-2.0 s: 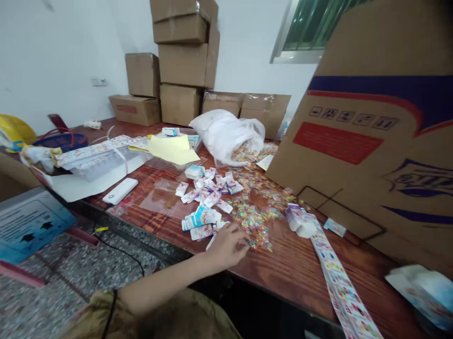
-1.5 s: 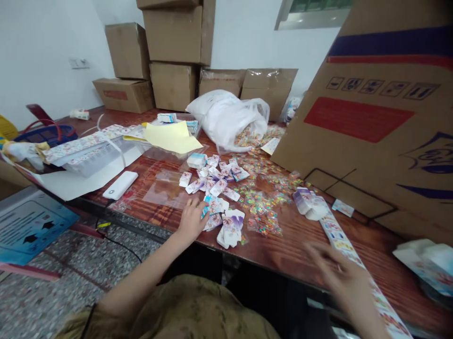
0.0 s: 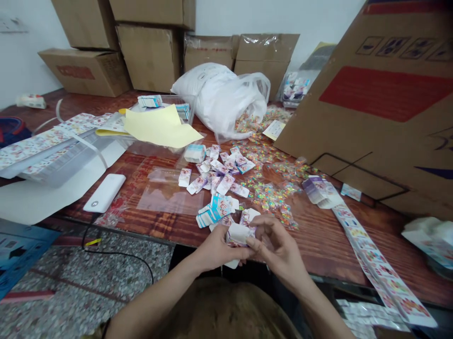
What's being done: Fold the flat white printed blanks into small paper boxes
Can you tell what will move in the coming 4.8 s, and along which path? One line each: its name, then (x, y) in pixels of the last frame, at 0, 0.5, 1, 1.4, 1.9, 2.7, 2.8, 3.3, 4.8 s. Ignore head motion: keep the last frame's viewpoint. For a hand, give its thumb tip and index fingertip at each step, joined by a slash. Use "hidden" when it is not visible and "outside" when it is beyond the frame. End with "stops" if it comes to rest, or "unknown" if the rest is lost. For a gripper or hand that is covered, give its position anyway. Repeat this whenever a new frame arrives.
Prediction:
small purple and white paper box: hidden hidden hidden hidden hidden (247, 223) (248, 225) (252, 231) (253, 236)
left hand: (258, 253)/(248, 248) (259, 242)/(245, 230) (234, 221)/(238, 222) (238, 227)/(240, 229) (242, 228)/(243, 229) (242, 217)/(238, 208) (244, 230)/(241, 220) (262, 250)/(257, 251) (242, 224)/(245, 226)
right hand: (250, 238)/(252, 230) (249, 229)/(252, 232) (246, 232)/(241, 224) (248, 229)/(244, 227) (253, 236)/(249, 234) (245, 225)/(246, 221) (248, 222)/(249, 223) (255, 235)/(254, 241) (255, 231)/(249, 225)

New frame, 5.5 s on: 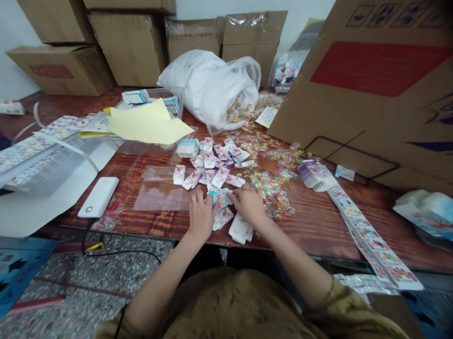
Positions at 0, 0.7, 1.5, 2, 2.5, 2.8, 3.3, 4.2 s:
small blue and white paper box: (220, 197) (219, 192) (220, 214) (227, 219) (232, 211) (230, 219) (228, 222) hidden
left hand: (216, 203)/(211, 199) (219, 198)/(201, 181) (227, 222)/(231, 229) (242, 231)/(237, 227) (234, 212)/(234, 210) (224, 209)/(225, 205) (222, 211)/(222, 206) (214, 205)/(208, 198)
right hand: (229, 191)/(232, 196) (234, 186)/(238, 184) (221, 213)/(219, 214) (235, 219)/(236, 212) (238, 209)/(237, 206) (236, 215)/(233, 208) (234, 219)/(229, 215) (228, 182)/(231, 184)

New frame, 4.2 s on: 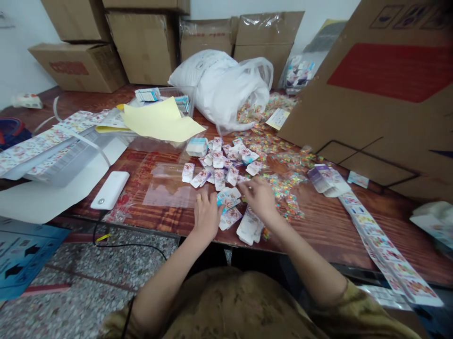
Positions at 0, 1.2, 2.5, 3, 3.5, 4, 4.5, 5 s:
stack of flat blue and white blanks: (226, 200) (219, 204) (211, 213) (205, 214) (206, 199) (220, 209) (225, 207) (229, 207)
left hand: (222, 203)/(216, 196) (221, 215)/(217, 195) (214, 225)/(208, 195) (209, 218)/(201, 193) (202, 203)/(192, 189) (226, 213)/(218, 204) (226, 215)/(219, 204) (234, 221)/(233, 218)
right hand: (238, 182)/(240, 183) (230, 212)/(230, 208) (222, 221)/(205, 202) (216, 224)/(202, 203) (219, 204)/(211, 192) (236, 199)/(237, 187) (228, 212)/(227, 209) (236, 212)/(236, 218)

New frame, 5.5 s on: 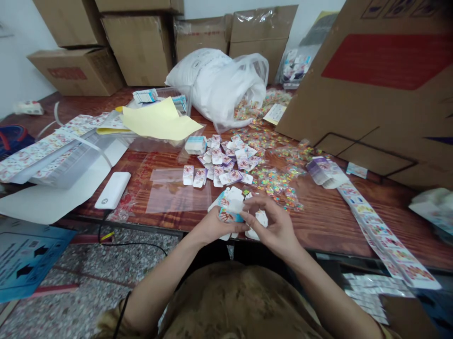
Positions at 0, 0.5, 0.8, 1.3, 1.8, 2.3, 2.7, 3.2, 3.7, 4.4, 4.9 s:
small blue and white paper box: (231, 212) (230, 214) (229, 216) (228, 211) (229, 211) (230, 215) (233, 219) (233, 220) (232, 221) (235, 225) (233, 226)
left hand: (251, 230)/(245, 217) (248, 227)/(242, 232) (241, 230)/(239, 231) (254, 228)/(246, 212) (238, 215)/(231, 207) (224, 208)/(224, 203) (227, 210)/(227, 205) (227, 211)/(228, 205) (228, 213)/(232, 202) (231, 216)/(233, 205) (231, 216)/(232, 206)
right hand: (243, 213)/(243, 207) (233, 215)/(231, 211) (237, 221)/(226, 222) (240, 208)/(238, 205) (238, 210)/(240, 204) (238, 217)/(234, 216) (240, 213)/(237, 211) (242, 220)/(235, 218) (244, 220)/(236, 212) (243, 222)/(234, 216) (241, 220)/(236, 215)

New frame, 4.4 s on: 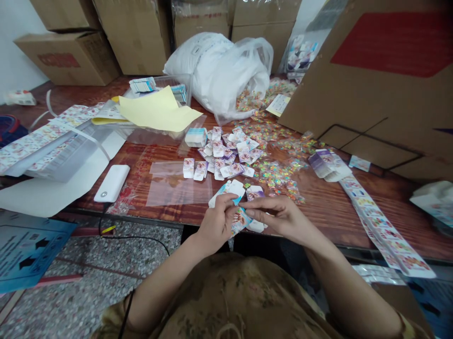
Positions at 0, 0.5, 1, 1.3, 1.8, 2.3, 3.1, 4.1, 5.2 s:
small blue and white paper box: (239, 217) (237, 218) (231, 214) (193, 197) (171, 189) stops
small blue and white paper box: hidden hidden hidden (229, 194) (226, 191) (227, 200) (238, 204) (238, 208) (229, 145)
left hand: (233, 209)/(235, 197) (233, 209)/(234, 198) (227, 203)/(232, 200) (188, 186)/(190, 185) (219, 204)/(215, 197) (231, 205)/(232, 195) (254, 213)/(239, 195) (233, 200)/(232, 196) (226, 201)/(219, 195)
right hand: (246, 214)/(236, 209) (243, 212)/(238, 208) (238, 209)/(234, 204) (260, 196)/(258, 191) (224, 196)/(227, 194) (235, 195)/(232, 201) (243, 201)/(242, 193) (243, 203)/(242, 203) (230, 197)/(231, 196)

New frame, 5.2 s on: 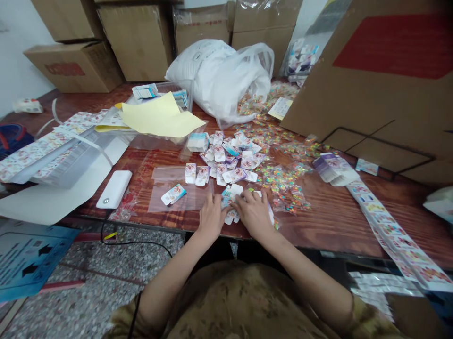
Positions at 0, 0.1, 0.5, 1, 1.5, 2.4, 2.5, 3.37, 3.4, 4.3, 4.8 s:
small blue and white paper box: (229, 197) (229, 197) (231, 198) (234, 207) (236, 216) (237, 207) (237, 208) (237, 211) (237, 211) (201, 164) (201, 164)
small blue and white paper box: hidden hidden hidden hidden hidden hidden hidden hidden hidden (233, 197) (240, 210)
left hand: (229, 207)/(222, 201) (228, 207)/(223, 201) (228, 208)/(223, 204) (232, 210)/(232, 207) (251, 228)/(243, 226) (237, 205)/(239, 207) (234, 203)/(235, 203) (235, 200)/(233, 199) (234, 199)/(233, 198) (230, 212)/(227, 202) (252, 223)/(250, 222)
right hand: (233, 203)/(235, 202) (233, 204)/(232, 202) (233, 201)/(236, 200) (236, 203)/(238, 210) (241, 218)/(246, 226) (247, 211)/(243, 207) (248, 214)/(242, 211) (249, 215)/(238, 207) (248, 215)/(237, 204) (234, 199)/(237, 202) (246, 211)/(245, 218)

